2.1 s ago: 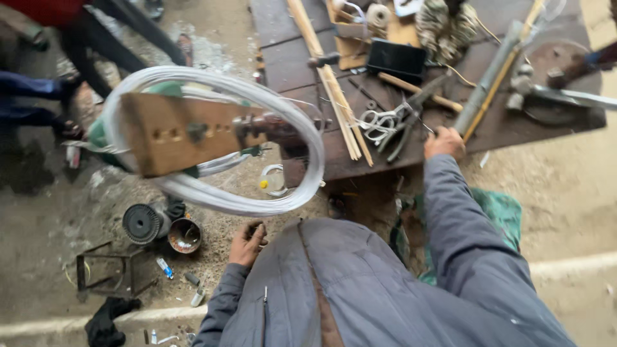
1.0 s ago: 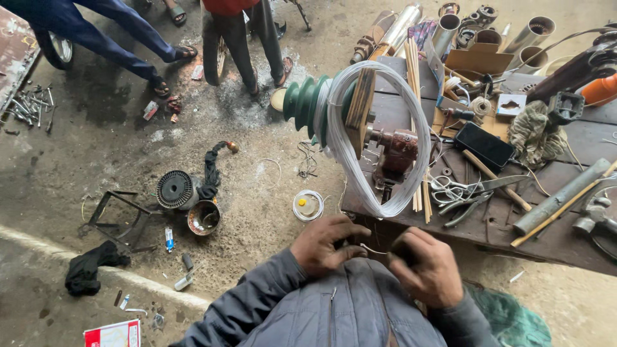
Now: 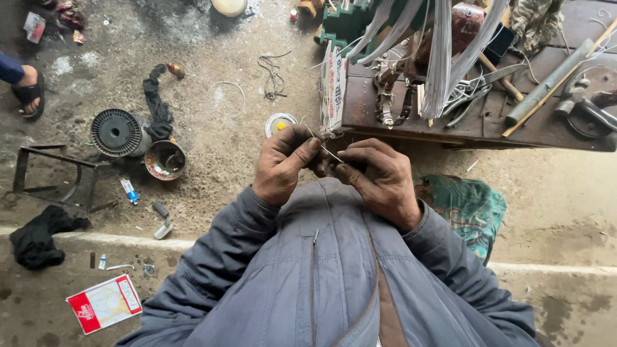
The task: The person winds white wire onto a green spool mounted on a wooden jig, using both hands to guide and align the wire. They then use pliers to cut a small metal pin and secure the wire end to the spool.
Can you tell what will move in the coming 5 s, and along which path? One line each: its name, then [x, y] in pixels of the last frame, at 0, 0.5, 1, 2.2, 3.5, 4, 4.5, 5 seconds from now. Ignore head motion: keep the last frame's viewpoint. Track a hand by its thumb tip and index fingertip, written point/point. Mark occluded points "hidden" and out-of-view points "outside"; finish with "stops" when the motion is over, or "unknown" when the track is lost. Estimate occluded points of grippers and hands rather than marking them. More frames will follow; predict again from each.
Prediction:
short white wire piece: [329, 152] [335, 162] [348, 167] [410, 163] [419, 200] [472, 165] [488, 180] [475, 143]
metal pliers: [466, 104] [466, 104] [470, 102] [447, 193] [441, 193] [484, 176] [502, 167] [484, 159]
left hand: [312, 143]/[320, 141] [325, 154]/[328, 153] [341, 170]/[344, 166] [401, 169]/[406, 161] [430, 193]/[434, 187] [461, 172]/[464, 165] [495, 177]/[502, 169] [475, 148]/[474, 143]
right hand: [339, 171]/[342, 155] [366, 175]/[364, 160] [447, 110]/[461, 110] [425, 227]/[421, 217] [413, 204]/[419, 199] [459, 201]/[441, 184] [476, 188]/[465, 179] [473, 179]/[457, 176]

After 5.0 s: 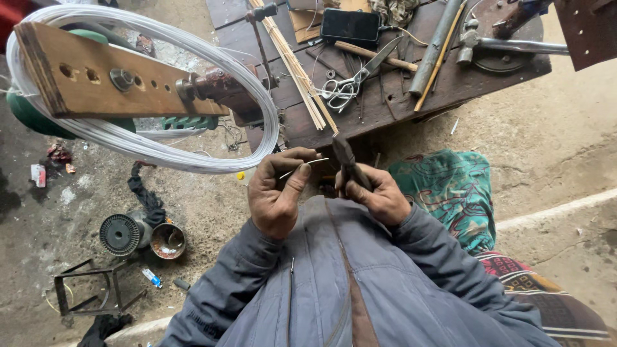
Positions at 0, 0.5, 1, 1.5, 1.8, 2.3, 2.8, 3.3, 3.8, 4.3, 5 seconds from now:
short white wire piece: [304, 165] [306, 192] [256, 195] [244, 157] [238, 139] [243, 124] [249, 127] [257, 127] [255, 124] [242, 124] [227, 132]
metal pliers: [349, 164] [388, 103] [370, 105] stops
left hand: [306, 170]/[303, 165] [307, 196]/[305, 184] [260, 196]/[261, 193] [219, 204]/[215, 195] [168, 179]/[152, 157] [195, 140]/[196, 112] [201, 136]/[208, 125] [206, 140]/[216, 123] [205, 138]/[215, 116] [209, 140]/[219, 113] [218, 137]/[223, 111]
right hand: [351, 185]/[344, 185] [370, 112]/[383, 104] [272, 210]/[267, 196] [241, 198]/[238, 196] [245, 153]/[246, 154] [237, 129]/[238, 119] [241, 124]/[240, 112] [263, 132]/[251, 116] [252, 132]/[253, 122] [236, 133]/[239, 126] [223, 138]/[227, 141]

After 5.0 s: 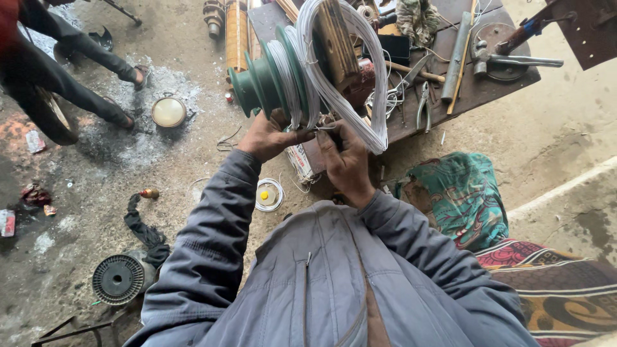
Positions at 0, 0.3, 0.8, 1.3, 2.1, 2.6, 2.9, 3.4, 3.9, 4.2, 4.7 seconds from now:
left hand: [310, 135]/[311, 113] [311, 133]/[312, 111] [317, 132]/[315, 120] [317, 130]/[317, 121] [315, 130]/[314, 119] [316, 127]/[305, 101] [317, 131]/[307, 105] [317, 131]/[304, 109] [316, 134]/[304, 110] [317, 135]/[302, 114] [317, 136]/[308, 108]
right hand: [322, 134]/[323, 137] [320, 132]/[322, 130] [321, 134]/[325, 131] [322, 142]/[320, 131] [307, 127]/[317, 115] [299, 122]/[312, 108] [309, 127]/[311, 116] [318, 131]/[308, 113] stops

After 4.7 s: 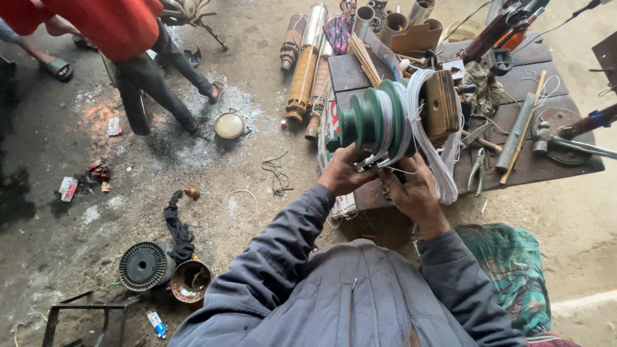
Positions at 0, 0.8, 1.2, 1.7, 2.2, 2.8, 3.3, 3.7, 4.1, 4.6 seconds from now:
left hand: [380, 173]/[377, 147] [382, 175]/[378, 150] [381, 172]/[379, 152] [381, 169]/[380, 157] [382, 170]/[380, 157] [362, 176]/[368, 155] [343, 182]/[340, 185] [301, 218]/[301, 225] [276, 202]/[282, 200] [321, 187]/[298, 149]
right hand: [382, 171]/[385, 152] [380, 172]/[382, 154] [383, 170]/[384, 155] [378, 167]/[383, 155] [378, 166]/[382, 160] [372, 225]/[374, 200] [392, 278]/[399, 271] [398, 302]/[405, 299] [437, 230]/[442, 233] [442, 178]/[459, 177]

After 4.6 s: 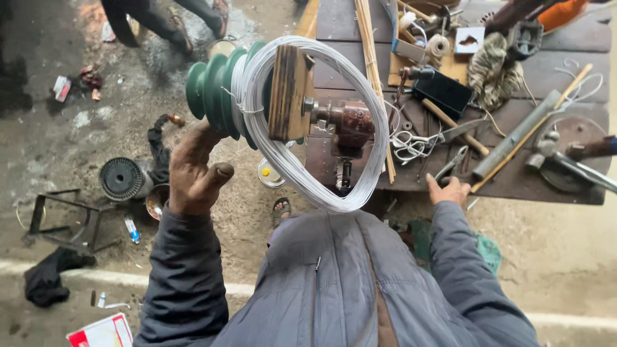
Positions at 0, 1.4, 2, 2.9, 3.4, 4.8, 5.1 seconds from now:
metal pliers: [451, 167] [409, 108] [361, 103] [370, 117] [370, 91] [378, 99] [378, 112]
green stepped spool with white wire: [222, 93] [232, 91] [234, 90] stops
left hand: [228, 169]/[225, 115] [279, 147]/[271, 87] [286, 151]/[275, 89] [298, 149]/[290, 101] [296, 140]/[292, 94] [296, 144]/[291, 97] [292, 146]/[284, 90]
right hand: [426, 172]/[446, 175] [440, 135]/[440, 97] [419, 151]/[395, 109] [422, 161]/[390, 129] [400, 104]/[423, 75] [408, 139]/[412, 110] [411, 157]/[400, 120]

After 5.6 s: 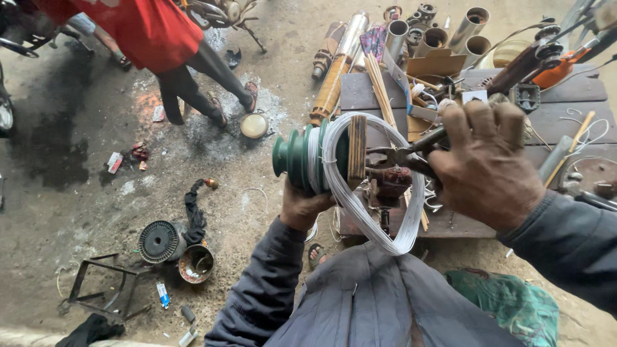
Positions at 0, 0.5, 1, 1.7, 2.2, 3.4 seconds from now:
metal pliers: [405, 156] [508, 156] [482, 220] [493, 216] stops
green stepped spool with white wire: [304, 158] [278, 161] [262, 158] [300, 150] [307, 149] [310, 154]
left hand: [338, 199]/[328, 156] [316, 208]/[298, 161] [300, 199]/[288, 166] [332, 186]/[325, 153] [337, 183]/[332, 155] [342, 192]/[339, 165]
right hand: [425, 164]/[443, 161] [485, 181]/[497, 180] [463, 222]/[480, 226] [363, 145]/[365, 155] [375, 155]/[373, 147] [377, 161]/[372, 151]

